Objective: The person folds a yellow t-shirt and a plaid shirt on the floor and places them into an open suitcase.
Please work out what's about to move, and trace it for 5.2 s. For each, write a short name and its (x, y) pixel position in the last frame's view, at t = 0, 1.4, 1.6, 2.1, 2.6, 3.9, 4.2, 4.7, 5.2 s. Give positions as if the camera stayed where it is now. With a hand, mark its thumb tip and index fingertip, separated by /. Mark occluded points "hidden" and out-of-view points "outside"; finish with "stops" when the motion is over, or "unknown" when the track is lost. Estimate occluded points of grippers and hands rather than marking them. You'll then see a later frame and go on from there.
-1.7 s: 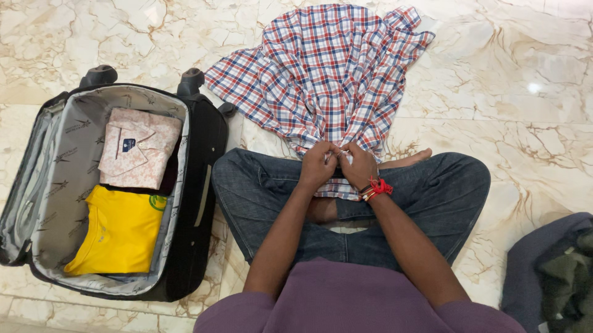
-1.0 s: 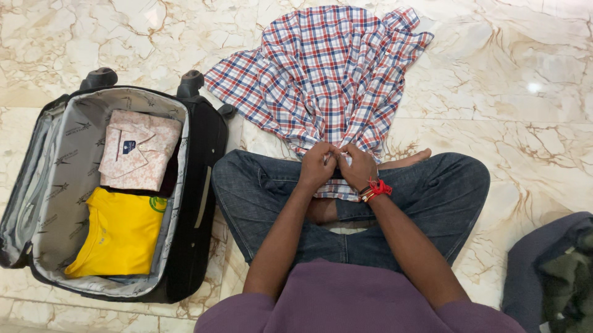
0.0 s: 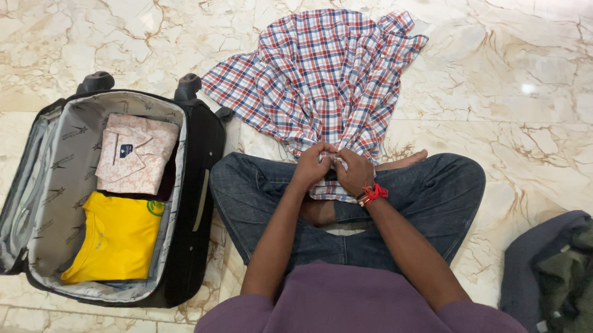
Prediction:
red, white and blue plaid shirt: (325, 85) (326, 86) (326, 86) (327, 89) (325, 87) (325, 77) (325, 77) (321, 75) (365, 91)
left hand: (330, 157)/(332, 149) (329, 158)/(332, 157) (324, 148)/(323, 145) (319, 161)/(313, 162) (318, 164)/(305, 149) (298, 123)/(290, 119) (304, 125)/(296, 123) (276, 105)/(276, 111) (212, 133)/(210, 125)
right hand: (335, 159)/(338, 155) (335, 159)/(337, 154) (341, 158)/(347, 142) (351, 178)/(359, 164) (352, 173)/(352, 162) (372, 120)/(378, 114) (357, 122)/(371, 116) (391, 106)/(392, 111) (528, 118)/(532, 111)

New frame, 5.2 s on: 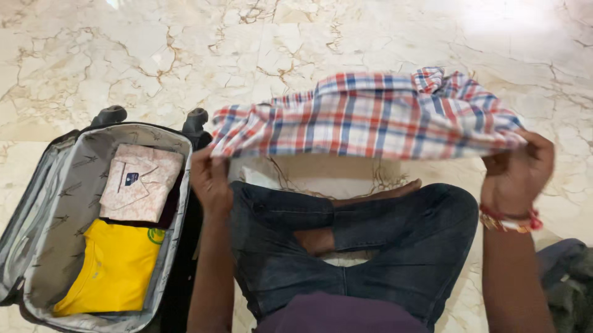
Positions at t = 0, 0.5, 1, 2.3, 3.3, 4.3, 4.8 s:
red, white and blue plaid shirt: (363, 118) (343, 162) (381, 15) (340, 116) (341, 130) (338, 128) (344, 129)
left hand: (218, 158)/(216, 150) (241, 114)/(241, 117) (206, 61)/(207, 56) (329, 182)/(317, 172) (345, 191)/(330, 189) (340, 189)/(326, 183) (336, 171)/(331, 175)
right hand: (517, 144)/(520, 137) (465, 92)/(467, 85) (567, 37)/(574, 31) (358, 176)/(369, 158) (353, 225)/(352, 212) (342, 188)/(348, 187) (344, 189)/(355, 190)

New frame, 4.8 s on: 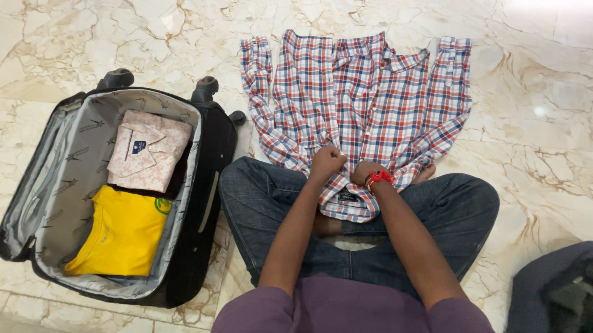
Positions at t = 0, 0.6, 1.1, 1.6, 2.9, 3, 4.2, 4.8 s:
left hand: (343, 158)/(338, 161) (339, 152)/(338, 160) (344, 153)/(340, 159) (345, 155)/(342, 155) (344, 153)/(345, 151) (343, 153)/(345, 150) (348, 159)/(349, 155) (349, 161)/(349, 154)
right hand: (350, 176)/(360, 179) (350, 174)/(362, 177) (357, 152)/(360, 158) (352, 152)/(353, 155) (351, 155)/(350, 152) (351, 154)/(351, 151) (353, 154)/(352, 147) (354, 154)/(355, 141)

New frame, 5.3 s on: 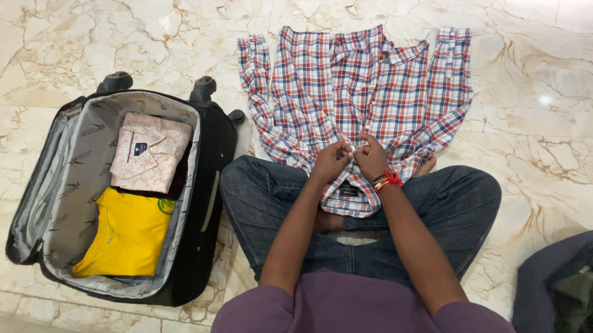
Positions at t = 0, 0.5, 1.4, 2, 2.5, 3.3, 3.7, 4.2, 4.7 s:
left hand: (350, 158)/(349, 152) (350, 155)/(349, 150) (350, 154)/(348, 150) (348, 151)/(347, 151) (348, 155)/(345, 154) (343, 158)/(342, 159) (344, 162)/(334, 159) (352, 172)/(333, 164) (338, 161)/(335, 158)
right hand: (356, 152)/(359, 138) (355, 151)/(358, 137) (356, 151)/(358, 137) (355, 151)/(357, 137) (355, 152)/(355, 139) (348, 164)/(347, 165) (346, 166)/(349, 168) (362, 154)/(357, 150) (353, 163)/(353, 154)

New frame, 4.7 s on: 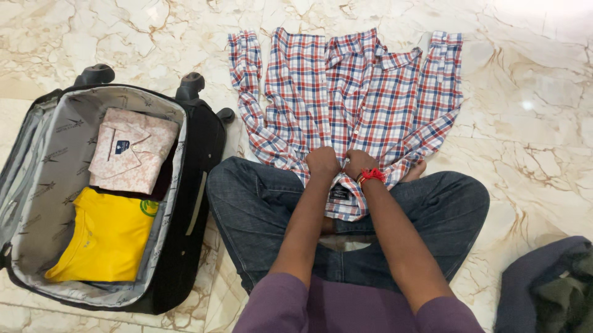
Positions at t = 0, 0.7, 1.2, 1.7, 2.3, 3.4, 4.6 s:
left hand: (333, 162)/(329, 160) (332, 162)/(329, 159) (330, 154)/(329, 155) (330, 154)/(329, 153) (337, 145)/(335, 149) (341, 151)/(338, 146) (340, 152)/(338, 145)
right hand: (347, 165)/(348, 156) (349, 166)/(350, 160) (353, 166)/(350, 162) (351, 163)/(349, 160) (353, 151)/(351, 149) (350, 148)/(348, 146) (348, 149)/(346, 147)

